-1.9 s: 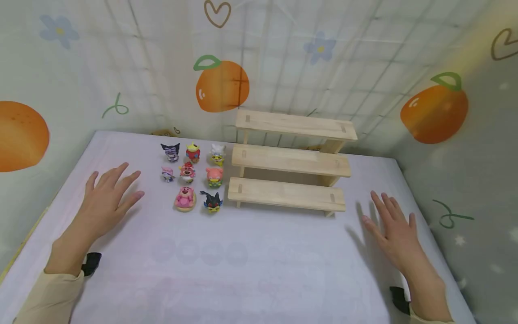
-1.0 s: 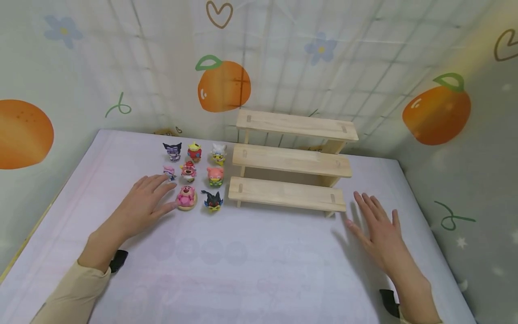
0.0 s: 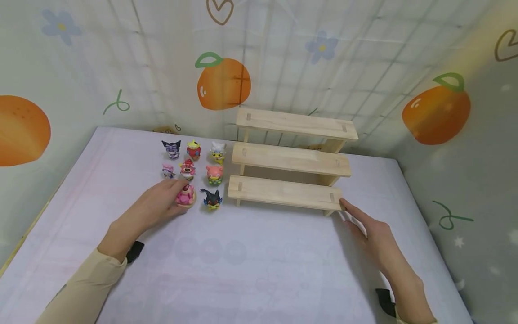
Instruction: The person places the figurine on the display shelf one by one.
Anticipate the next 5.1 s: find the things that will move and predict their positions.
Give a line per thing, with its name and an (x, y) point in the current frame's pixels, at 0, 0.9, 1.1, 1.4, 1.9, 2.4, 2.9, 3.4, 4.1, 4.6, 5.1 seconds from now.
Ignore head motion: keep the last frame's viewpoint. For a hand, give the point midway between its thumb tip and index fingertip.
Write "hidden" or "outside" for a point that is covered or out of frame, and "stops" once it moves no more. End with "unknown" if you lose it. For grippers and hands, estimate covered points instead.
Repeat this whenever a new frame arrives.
pink bear figurine on a round tan base: (185, 196) (183, 195) (184, 190) (193, 187) (225, 178) (250, 167) (250, 156) (260, 157) (295, 161) (324, 163) (337, 160)
left hand: (208, 193) (205, 193) (207, 190) (214, 186) (246, 181) (268, 170) (269, 158) (278, 160) (311, 166) (340, 169) (353, 166)

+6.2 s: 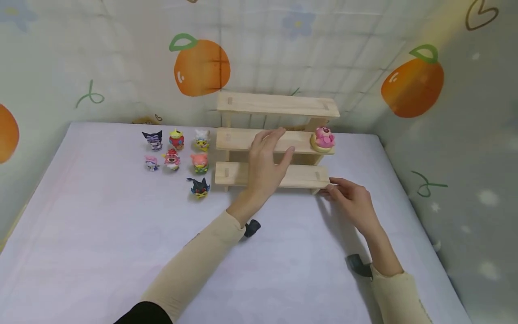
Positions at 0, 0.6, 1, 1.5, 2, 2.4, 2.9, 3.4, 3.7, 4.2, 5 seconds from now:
yellow figurine with black and blue hood: (199, 188) (199, 188) (199, 188) (199, 188) (199, 188) (199, 188) (198, 186) (200, 184) (202, 184) (212, 181) (232, 157)
left hand: (304, 140) (252, 132) (220, 140) (201, 145) (209, 162) (223, 180) (223, 186) (224, 186) (226, 185) (236, 182) (255, 159)

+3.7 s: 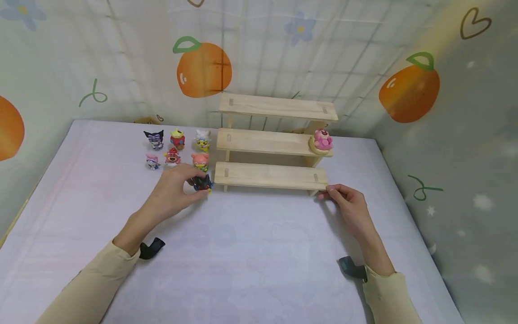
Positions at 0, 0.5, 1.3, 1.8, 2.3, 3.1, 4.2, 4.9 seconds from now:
yellow figurine with black and blue hood: (202, 183) (212, 180) (232, 157) (235, 143) (240, 138) (239, 136) (291, 140) (292, 140)
left hand: (226, 185) (235, 181) (254, 159) (257, 146) (264, 139) (259, 142) (307, 146) (303, 146)

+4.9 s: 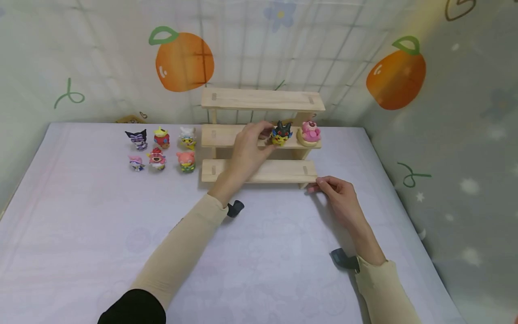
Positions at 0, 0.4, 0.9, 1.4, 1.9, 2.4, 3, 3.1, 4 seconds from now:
left hand: (291, 140) (271, 140) (236, 140) (181, 134) (128, 134) (137, 144) (157, 160) stops

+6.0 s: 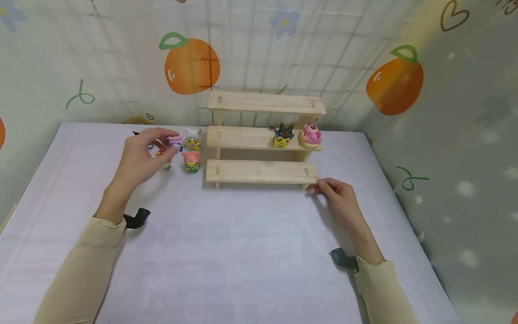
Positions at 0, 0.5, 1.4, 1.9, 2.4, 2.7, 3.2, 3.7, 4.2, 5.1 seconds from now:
small pink and lilac figurine: (175, 144) (197, 140) (224, 136) (247, 134) (254, 134) stops
left hand: (198, 144) (219, 140) (244, 138) (265, 137) (271, 137) (269, 137) (246, 135) (182, 126) (135, 117) (155, 133)

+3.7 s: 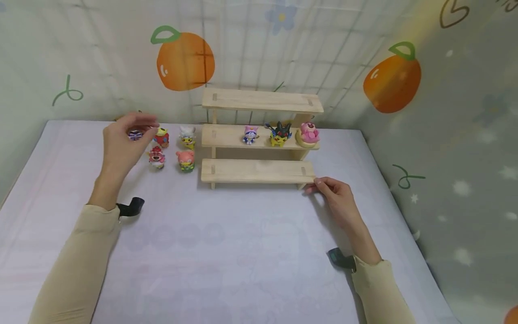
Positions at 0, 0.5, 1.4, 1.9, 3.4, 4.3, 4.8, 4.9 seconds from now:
black and purple Kuromi figurine: (136, 136) (136, 136) (136, 136) (137, 139) (129, 131) (145, 123) (180, 125) (188, 125)
left hand: (176, 125) (125, 115) (147, 131) (151, 134) (141, 128) (157, 118) (191, 119) (198, 119)

